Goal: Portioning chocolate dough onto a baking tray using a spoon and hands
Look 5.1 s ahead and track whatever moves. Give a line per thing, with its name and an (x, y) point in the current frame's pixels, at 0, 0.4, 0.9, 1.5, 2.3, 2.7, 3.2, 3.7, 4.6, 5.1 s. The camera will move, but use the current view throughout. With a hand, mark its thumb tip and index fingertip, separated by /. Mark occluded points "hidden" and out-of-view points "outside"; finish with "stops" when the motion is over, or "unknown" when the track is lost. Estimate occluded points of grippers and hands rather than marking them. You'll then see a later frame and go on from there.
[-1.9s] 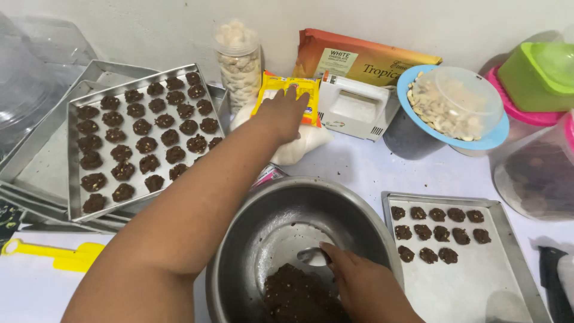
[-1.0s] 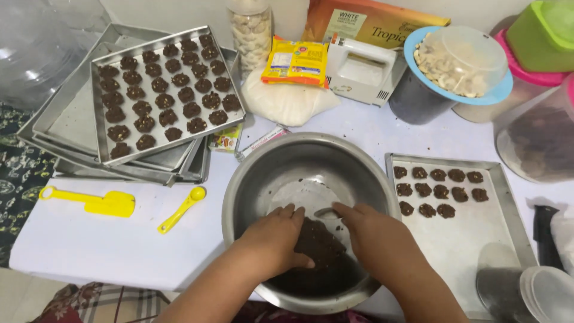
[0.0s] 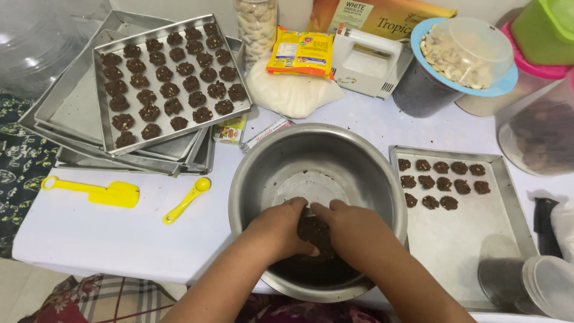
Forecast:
metal spoon: (310, 212) hidden hidden hidden hidden (342, 215) (344, 199) (336, 224) (341, 245) (339, 244)
large mass of chocolate dough: (314, 235) (320, 234) (321, 234) (320, 235) (316, 234) (322, 234) (326, 249) stops
small chocolate dough portion: hidden hidden hidden hidden hidden (330, 219) (334, 180) (329, 191) (333, 194) (335, 193)
left hand: (314, 256)/(303, 213) (315, 255)/(302, 211) (314, 254)/(301, 217) (313, 254)/(300, 216) (314, 253)/(300, 215) (315, 252)/(299, 218) (338, 210)/(344, 196) (335, 208)/(340, 205) (328, 220)/(334, 219) (336, 212)/(333, 219)
right hand: (327, 232)/(312, 205) (370, 234)/(334, 223) (374, 236)/(335, 224) (374, 232)/(334, 222) (330, 230)/(316, 210) (364, 216)/(343, 213) (344, 212)/(339, 174) (356, 184)/(346, 158) (324, 202)/(326, 180) (331, 197)/(328, 176)

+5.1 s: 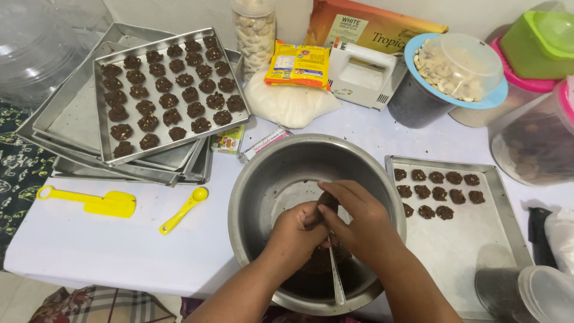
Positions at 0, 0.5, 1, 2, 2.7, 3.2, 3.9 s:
metal spoon: (332, 253) (332, 253) (331, 253) (335, 249) (318, 237) (316, 234) (311, 224)
small lidded plastic jar with dark contents: (525, 294) (525, 294) (525, 294) (525, 294) (525, 294) (525, 294) (512, 291)
small chocolate dough portion: (327, 203) (328, 200) (326, 203) (345, 198) (471, 210) (462, 212) (458, 217)
left hand: (329, 221)/(327, 228) (329, 223)/(331, 227) (327, 227)/(329, 228) (337, 234)/(344, 229) (321, 223)/(327, 215) (318, 220)/(324, 214) (311, 210)/(317, 197)
right hand: (324, 206)/(321, 186) (322, 206)/(323, 181) (324, 216)/(327, 178) (336, 209)/(344, 182) (464, 212)/(473, 201) (473, 215)/(469, 203) (498, 280)/(533, 247)

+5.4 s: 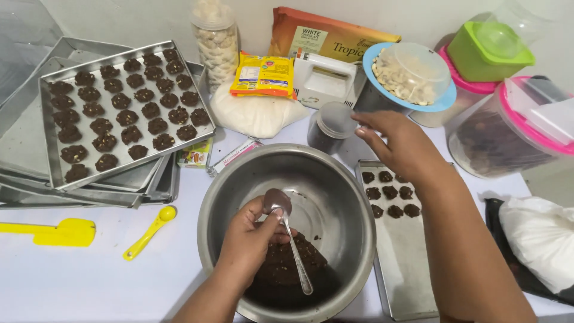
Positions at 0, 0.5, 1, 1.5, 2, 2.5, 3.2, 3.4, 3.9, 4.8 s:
metal spoon: (288, 230) (300, 231) (313, 204) (297, 216) (282, 228) hidden hidden hidden (275, 228) (311, 226)
left hand: (280, 212)/(283, 206) (297, 224)/(297, 220) (292, 273)/(270, 207) (289, 274)/(269, 235) (289, 272)/(265, 240) stops
right hand: (359, 131)/(351, 117) (323, 248)/(310, 211) (338, 220)/(320, 198) (299, 248)/(278, 225) (319, 232)/(290, 224) (343, 240)/(302, 238) (306, 236)/(280, 228) (298, 249)/(288, 238) (296, 247)/(278, 231) (326, 228)/(302, 223)

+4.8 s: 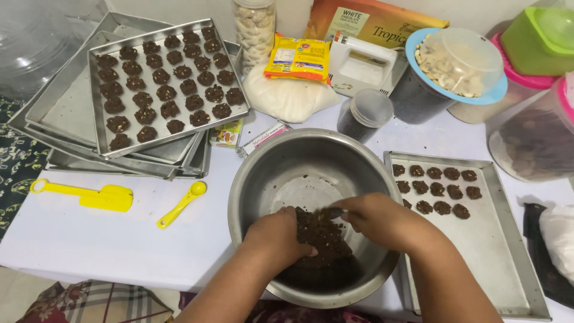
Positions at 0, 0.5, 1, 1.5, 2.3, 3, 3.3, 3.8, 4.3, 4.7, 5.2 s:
metal spoon: (335, 214) (332, 213) (333, 226) (334, 227) (340, 225) (338, 238) (336, 239) (316, 231) (292, 222) stops
small chocolate dough portion: (323, 215) (317, 181) (319, 192) (320, 192) (321, 189) (332, 194) (333, 193) (350, 182) (326, 191) (320, 187) (321, 193)
left hand: (315, 255)/(291, 226) (327, 202)/(325, 203) (325, 216)/(331, 200) (316, 200)/(327, 199) (321, 217)/(334, 195) (329, 225)/(339, 211) (330, 224)/(342, 207) (326, 217)/(330, 204) (318, 195)/(315, 186) (312, 192)/(311, 183) (317, 194)/(313, 186)
right hand: (351, 217)/(326, 210) (330, 212)/(325, 176) (319, 206)/(334, 185) (326, 202)/(329, 191) (334, 193)/(339, 173) (325, 201)/(331, 183) (329, 198)/(332, 181) (342, 188)/(352, 168) (325, 203)/(332, 185) (330, 204)/(320, 189) (338, 196)/(329, 186)

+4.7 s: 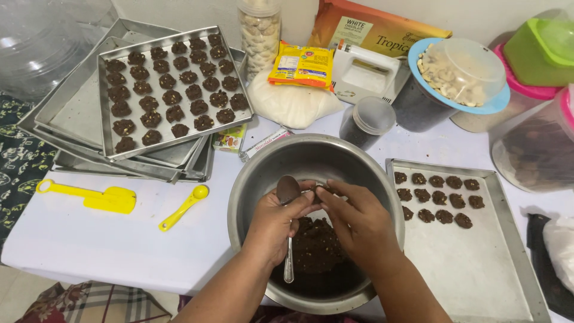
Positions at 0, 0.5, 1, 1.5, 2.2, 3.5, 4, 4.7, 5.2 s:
metal spoon: (289, 223) (290, 223) (290, 224) (288, 225) (292, 229) (284, 220) (288, 221) (325, 194) (298, 218)
small chocolate dough portion: (320, 189) (322, 195) (319, 197) (320, 195) (334, 199) (483, 219) (477, 219) stops
left hand: (313, 194)/(312, 186) (317, 196)/(313, 188) (319, 199)/(314, 191) (310, 194)/(313, 188) (319, 203)/(317, 190) (297, 187)/(307, 181) (291, 183)/(304, 175) (321, 196)/(311, 163) (305, 260)/(288, 222)
right hand: (329, 206)/(319, 191) (338, 198)/(329, 189) (345, 203)/(326, 185) (333, 209)/(330, 176) (329, 212)/(328, 186) (476, 222)/(480, 213) (486, 221)/(492, 206) (328, 217)/(320, 194) (321, 236)/(297, 211)

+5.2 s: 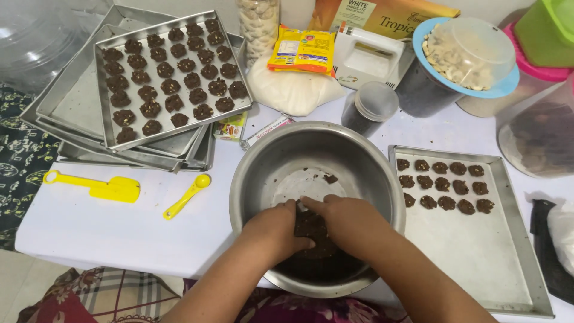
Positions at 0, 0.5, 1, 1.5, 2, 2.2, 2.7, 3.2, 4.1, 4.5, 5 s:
metal spoon: (302, 206) (319, 209) hidden hidden hidden (309, 204) (331, 209) (352, 201) (313, 210) (316, 210) (322, 216)
small chocolate dough portion: hidden hidden hidden hidden hidden hidden (315, 215) (331, 188) (293, 168) (304, 171) (311, 175)
left hand: (310, 247)/(292, 210) (311, 242)/(293, 219) (312, 241)/(293, 221) (310, 240)/(295, 221) (311, 240)/(295, 221) (311, 241)/(295, 220) (312, 241)/(295, 223) (328, 216)/(318, 182) (304, 187)/(303, 190) (312, 189)/(315, 183) (315, 195)/(322, 185)
right hand: (325, 224)/(301, 200) (357, 213)/(320, 202) (354, 217)/(328, 219) (347, 226)/(326, 222) (345, 230)/(322, 220) (344, 209)/(311, 200) (356, 209)/(335, 215) (356, 206)/(337, 191) (344, 171)/(337, 172) (335, 183)/(336, 183) (338, 166)/(336, 157)

